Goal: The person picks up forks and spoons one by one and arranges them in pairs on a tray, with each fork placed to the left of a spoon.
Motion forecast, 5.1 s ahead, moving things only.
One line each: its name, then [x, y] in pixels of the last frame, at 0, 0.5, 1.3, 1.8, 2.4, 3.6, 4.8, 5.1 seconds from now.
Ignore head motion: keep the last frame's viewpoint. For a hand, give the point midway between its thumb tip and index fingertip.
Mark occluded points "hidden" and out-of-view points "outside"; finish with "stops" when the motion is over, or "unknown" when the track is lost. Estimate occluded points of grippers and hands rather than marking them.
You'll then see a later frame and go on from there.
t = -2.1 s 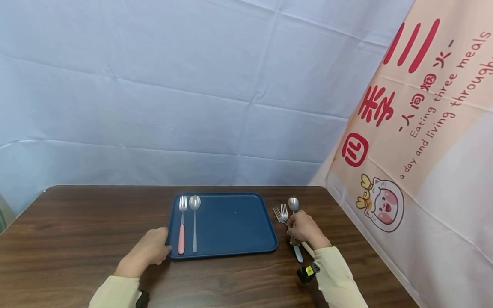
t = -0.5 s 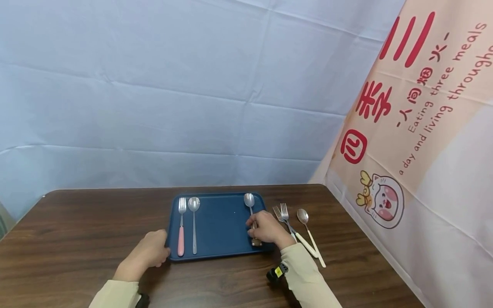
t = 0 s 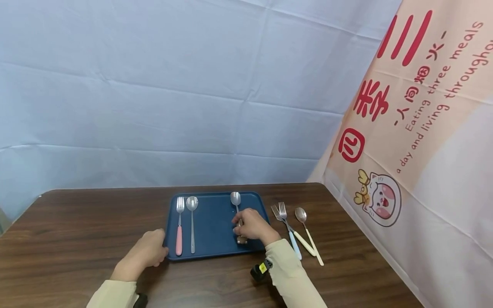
spoon with brown bear handle: [239, 218] [230, 220] [216, 222] [216, 222] [223, 221] [227, 220] stops
right hand: [239, 226] [229, 229] [216, 232] [216, 233] [222, 231] [227, 229] stops

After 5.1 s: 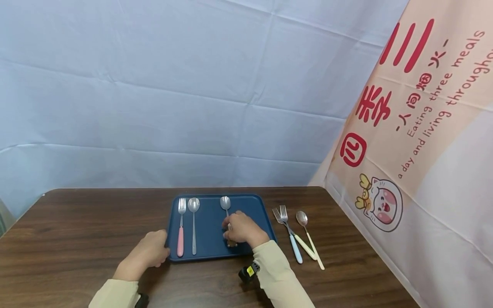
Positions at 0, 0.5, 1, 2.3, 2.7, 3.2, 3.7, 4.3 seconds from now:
right hand: [229, 232] [233, 231] [246, 230] [286, 235] [294, 242] [297, 246] stops

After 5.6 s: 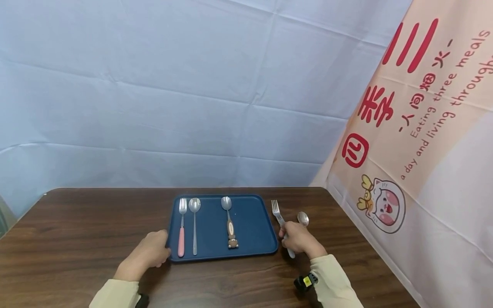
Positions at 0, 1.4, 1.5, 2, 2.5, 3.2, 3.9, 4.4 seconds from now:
fork with light blue handle: [283, 229] [246, 223] [243, 223] [230, 220] [220, 220] [218, 225] stops
right hand: [290, 240] [250, 234] [247, 233] [233, 232] [223, 232] [219, 234] stops

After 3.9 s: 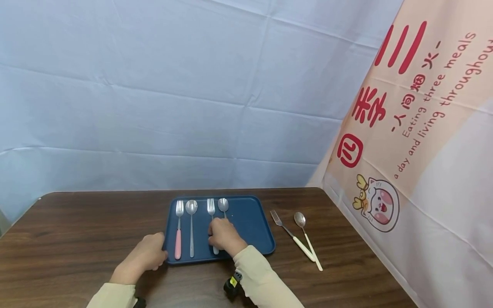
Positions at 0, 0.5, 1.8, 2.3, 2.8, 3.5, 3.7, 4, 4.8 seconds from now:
right hand: [218, 238] [216, 236] [225, 237] [243, 237] [259, 236] [281, 239] [286, 242] [290, 241] [304, 247]

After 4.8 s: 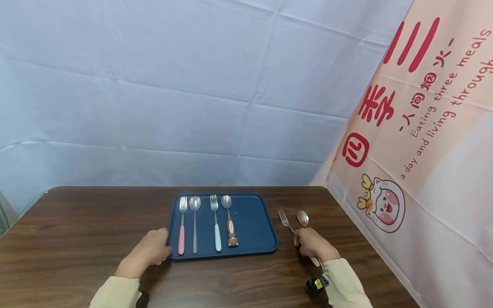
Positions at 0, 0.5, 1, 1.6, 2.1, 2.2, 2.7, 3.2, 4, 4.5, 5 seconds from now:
fork with pale yellow handle: [297, 237] [297, 238] [295, 239] [293, 233] [286, 229] [281, 227] [270, 224] [258, 223] [248, 222] stops
right hand: [307, 247] [307, 248] [306, 247] [301, 243] [292, 238] [287, 236] [274, 232] [262, 231] [251, 230] stops

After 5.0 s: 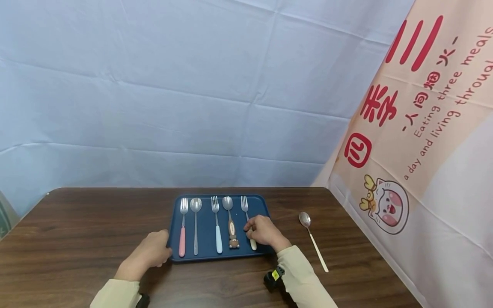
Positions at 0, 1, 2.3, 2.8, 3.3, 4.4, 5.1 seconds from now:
right hand: [252, 232] [253, 242] [283, 239] [297, 242] [307, 244] [320, 249] [320, 247]

